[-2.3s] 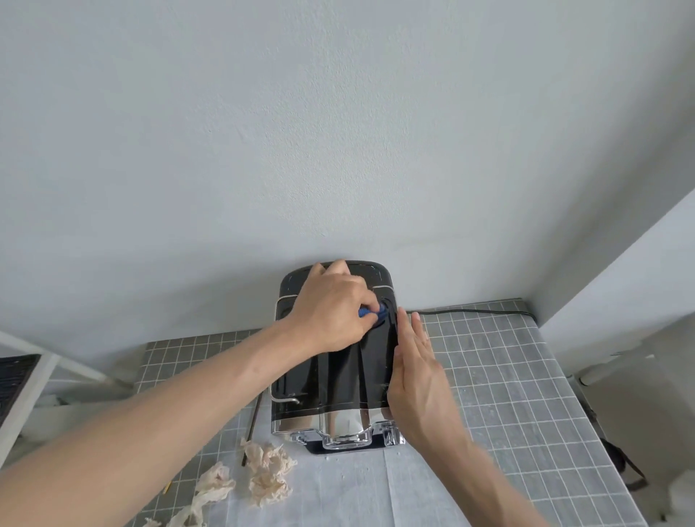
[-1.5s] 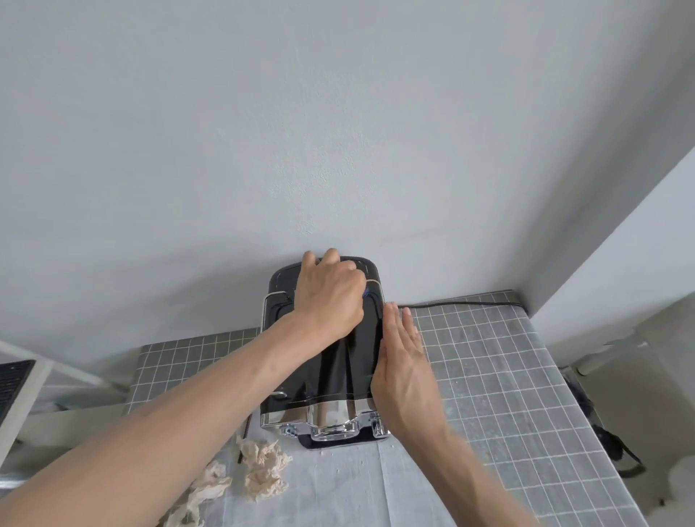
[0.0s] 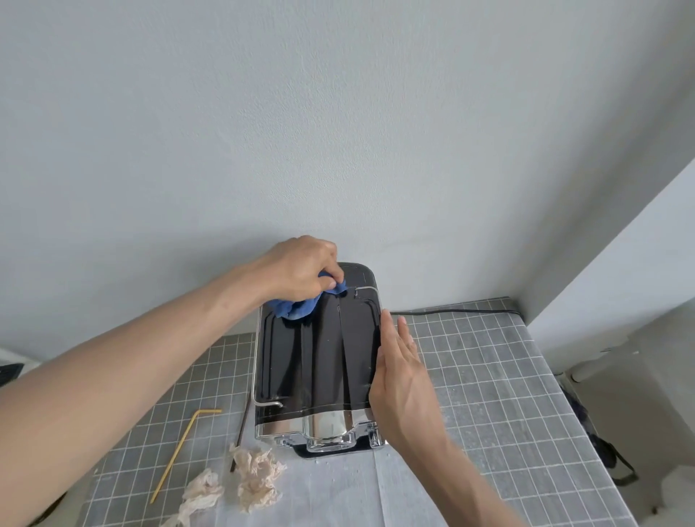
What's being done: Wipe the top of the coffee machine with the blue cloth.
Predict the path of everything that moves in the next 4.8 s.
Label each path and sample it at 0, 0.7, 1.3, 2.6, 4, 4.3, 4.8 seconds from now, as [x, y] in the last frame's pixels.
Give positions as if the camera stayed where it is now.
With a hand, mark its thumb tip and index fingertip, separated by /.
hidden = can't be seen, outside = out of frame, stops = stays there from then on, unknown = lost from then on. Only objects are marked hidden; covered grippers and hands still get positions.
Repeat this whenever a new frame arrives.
blue cloth: [305, 299] [317, 301] [303, 291] [295, 357] [302, 333] [303, 378] [311, 380]
left hand: [332, 281]/[340, 286] [325, 280]/[328, 282] [314, 277]/[319, 273] [295, 325]/[308, 323] [288, 340]/[306, 335] [300, 412]/[302, 404] [302, 413]/[300, 410]

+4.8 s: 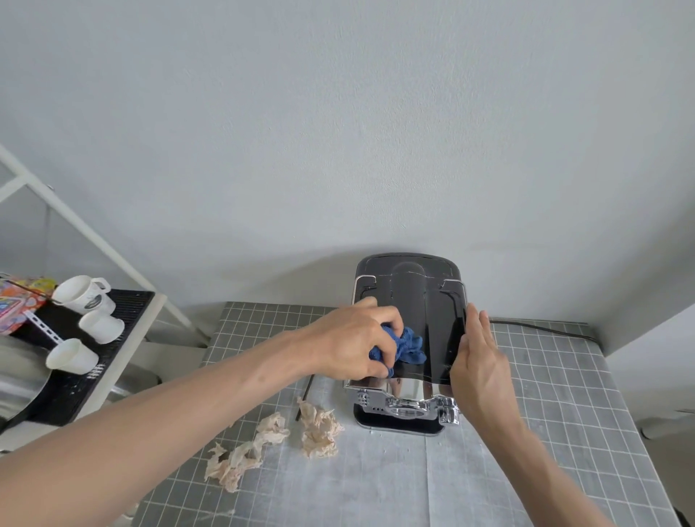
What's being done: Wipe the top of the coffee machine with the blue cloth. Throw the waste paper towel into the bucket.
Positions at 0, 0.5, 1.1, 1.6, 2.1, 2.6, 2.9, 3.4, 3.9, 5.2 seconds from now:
blue cloth: [401, 347] [390, 336] [389, 319] [392, 338] [387, 295] [413, 325] [421, 284] [418, 325] [395, 295] [424, 511]
left hand: [390, 372]/[388, 370] [361, 350]/[373, 355] [377, 337]/[384, 336] [360, 348]/[372, 358] [379, 310]/[398, 278] [408, 326]/[423, 309] [416, 282]/[424, 272] [423, 331]/[431, 317] [390, 314]/[386, 265] outside/[394, 510]
right hand: [476, 345]/[471, 307] [477, 346]/[472, 308] [473, 342]/[471, 306] [472, 342]/[471, 306] [473, 342]/[468, 305] [474, 342]/[471, 304] [476, 344]/[472, 305] [473, 339]/[471, 300] [467, 333]/[474, 305] outside/[465, 520]

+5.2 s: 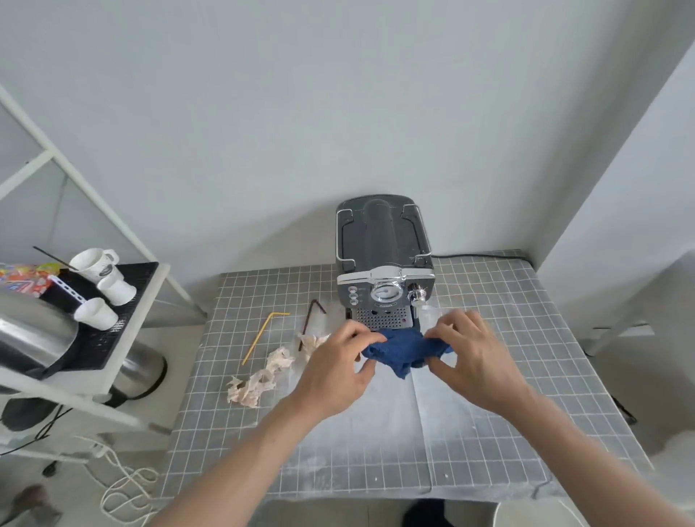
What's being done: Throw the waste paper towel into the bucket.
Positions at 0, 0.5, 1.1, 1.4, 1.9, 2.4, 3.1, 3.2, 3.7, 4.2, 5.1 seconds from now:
blue cloth: [405, 350] [393, 425] [380, 434] stops
long twisted paper towel: [260, 379] [260, 379] [260, 379] [260, 379] [270, 363] [261, 366] [271, 373] [268, 374] [256, 384] [356, 374] outside
crumpled paper towel ball: [312, 344] [312, 344] [312, 344] [312, 344] [309, 348] [316, 352] [314, 355] [314, 355] [319, 358] [416, 386] outside
left hand: [372, 360]/[383, 339] [366, 414]/[381, 405] [339, 425]/[347, 393] [282, 410]/[286, 379] [247, 396]/[275, 354] [241, 389]/[261, 345] [267, 376]/[277, 369] [262, 376]/[266, 376] [252, 395]/[252, 391] [361, 384]/[361, 377] outside
right hand: [431, 357]/[431, 339] [422, 426]/[422, 413] [405, 407]/[405, 390] [350, 380]/[351, 361] [313, 364]/[310, 337] [316, 367]/[318, 344] [315, 364]/[317, 351] [318, 364]/[318, 354] [320, 370]/[322, 364] [410, 402]/[419, 388] outside

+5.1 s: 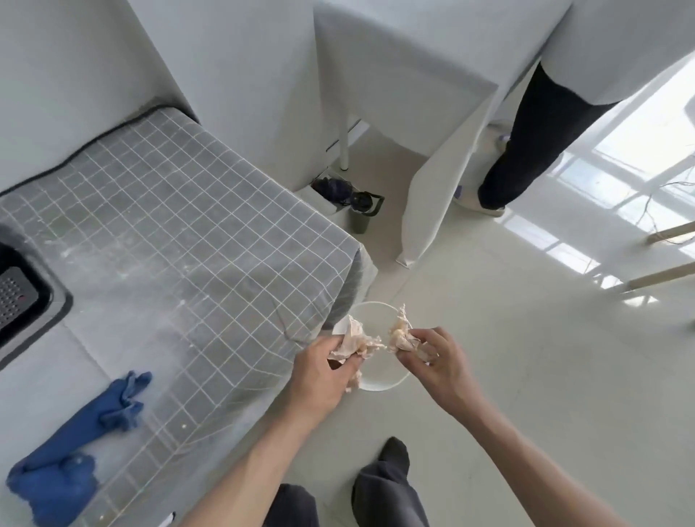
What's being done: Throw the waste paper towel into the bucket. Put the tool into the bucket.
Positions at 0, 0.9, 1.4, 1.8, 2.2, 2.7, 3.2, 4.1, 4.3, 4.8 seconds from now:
crumpled paper towel ball: [403, 335] [379, 344] [379, 344] hidden hidden hidden hidden hidden hidden hidden
left hand: [363, 357]/[359, 352] [366, 361]/[356, 344] [364, 363]/[346, 335] [274, 374]/[253, 323] outside outside outside outside outside outside
right hand: [400, 353]/[404, 338] [390, 358]/[395, 339] [399, 352]/[404, 325] [342, 369]/[351, 325] [126, 441]/[162, 366] outside outside outside outside outside

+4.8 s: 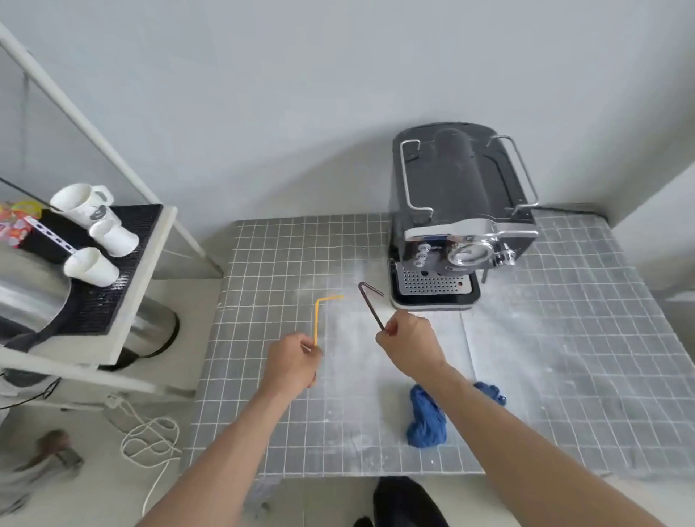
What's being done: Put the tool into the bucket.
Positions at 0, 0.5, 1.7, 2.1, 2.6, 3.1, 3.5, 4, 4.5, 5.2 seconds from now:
blue cloth: [438, 413] [438, 413] [438, 413] [438, 413] [438, 413] [438, 413] [438, 413] [437, 410] [426, 407] [560, 382]
yellow bent straw: [316, 324] [509, 413] [592, 525] outside hidden hidden hidden hidden hidden hidden
dark brown bent straw: [371, 308] [545, 393] [568, 520] [550, 499] stops
left hand: [312, 352]/[314, 352] [502, 438]/[501, 442] [580, 526]/[575, 526] outside/[578, 503] outside outside/[660, 475] [500, 452]/[473, 411] [421, 419]/[435, 381] [421, 403]/[426, 387] [566, 383]/[566, 366]
right hand: [385, 335]/[391, 337] [606, 468]/[607, 464] outside outside outside outside [605, 463]/[597, 436] [458, 429]/[476, 390] [448, 460]/[460, 434] [604, 400]/[603, 383]

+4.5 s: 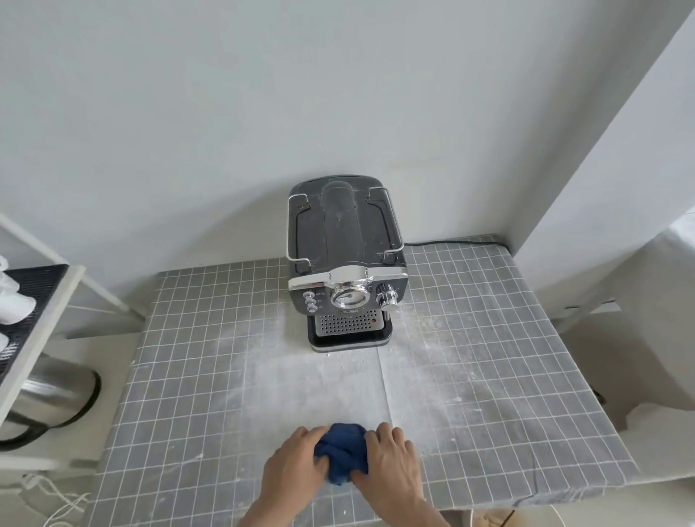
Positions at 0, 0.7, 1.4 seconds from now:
blue cloth: [343, 450] [465, 408] [532, 420]
left hand: [327, 448]/[335, 429] [459, 410]/[460, 393] [508, 421]/[498, 391]
right hand: [355, 506]/[369, 476] [496, 423]/[496, 406] [568, 434]/[561, 404]

